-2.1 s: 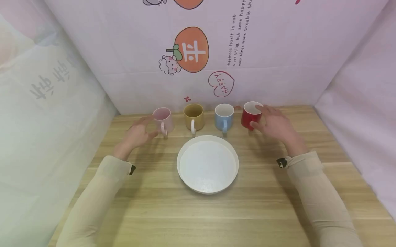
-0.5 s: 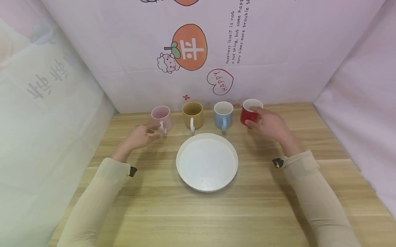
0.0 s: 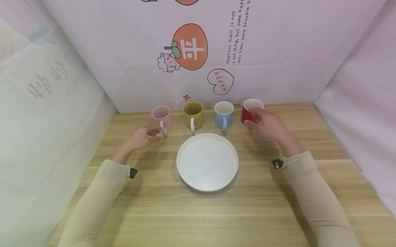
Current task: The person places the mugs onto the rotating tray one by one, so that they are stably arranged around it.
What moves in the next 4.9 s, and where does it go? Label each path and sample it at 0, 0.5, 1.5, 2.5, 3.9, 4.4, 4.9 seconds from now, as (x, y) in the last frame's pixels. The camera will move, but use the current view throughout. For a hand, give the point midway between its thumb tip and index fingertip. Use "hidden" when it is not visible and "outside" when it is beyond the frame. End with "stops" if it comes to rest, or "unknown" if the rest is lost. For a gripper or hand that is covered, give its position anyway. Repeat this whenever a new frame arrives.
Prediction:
left hand: (165, 133) (167, 135) (171, 140) (174, 142) (178, 147) (180, 148) (181, 149)
right hand: (251, 117) (250, 118) (247, 120) (244, 122) (239, 122) stops

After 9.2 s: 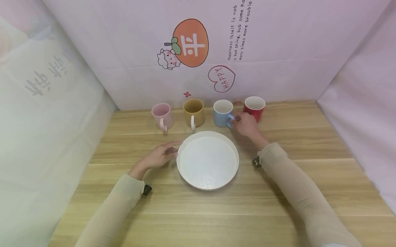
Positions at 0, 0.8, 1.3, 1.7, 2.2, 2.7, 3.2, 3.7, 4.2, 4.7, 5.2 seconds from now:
light blue mug: (223, 113) (222, 113) (222, 114) (222, 114) (221, 115) (218, 118) (214, 121) (209, 127) (203, 133) (197, 138) (195, 141)
right hand: (236, 120) (237, 120) (237, 121) (237, 122) (235, 123) (234, 126) (230, 129) (227, 134) (221, 139) (216, 143) (214, 146)

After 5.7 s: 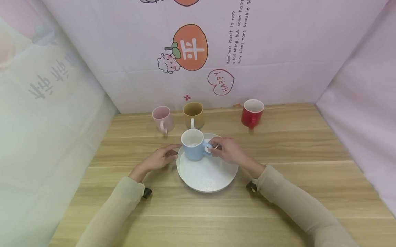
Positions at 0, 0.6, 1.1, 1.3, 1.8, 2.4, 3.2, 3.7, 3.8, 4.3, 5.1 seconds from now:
right hand: (212, 150) (211, 151) (212, 147) (212, 145) (212, 142) (211, 139) (215, 135) (219, 134) (220, 134) (226, 131) (231, 128)

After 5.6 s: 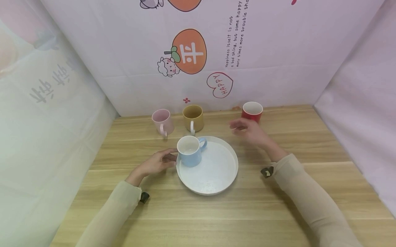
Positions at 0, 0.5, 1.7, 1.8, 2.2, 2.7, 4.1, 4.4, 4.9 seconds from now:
right hand: (235, 128) (240, 126) (253, 123) (254, 123) (257, 122) (260, 122) stops

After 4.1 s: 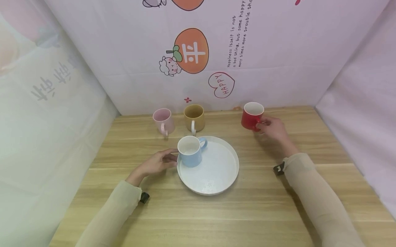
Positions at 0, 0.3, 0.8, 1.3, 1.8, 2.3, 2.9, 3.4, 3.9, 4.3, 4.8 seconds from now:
red mug: (252, 116) (253, 116) (251, 116) (251, 116) (250, 117) (247, 118) (243, 119) (239, 121) (235, 123) (233, 125) (228, 129)
right hand: (260, 124) (261, 124) (262, 124) (264, 122) (263, 122) (261, 123) (258, 124) (255, 126) (252, 128) (250, 131) (246, 135)

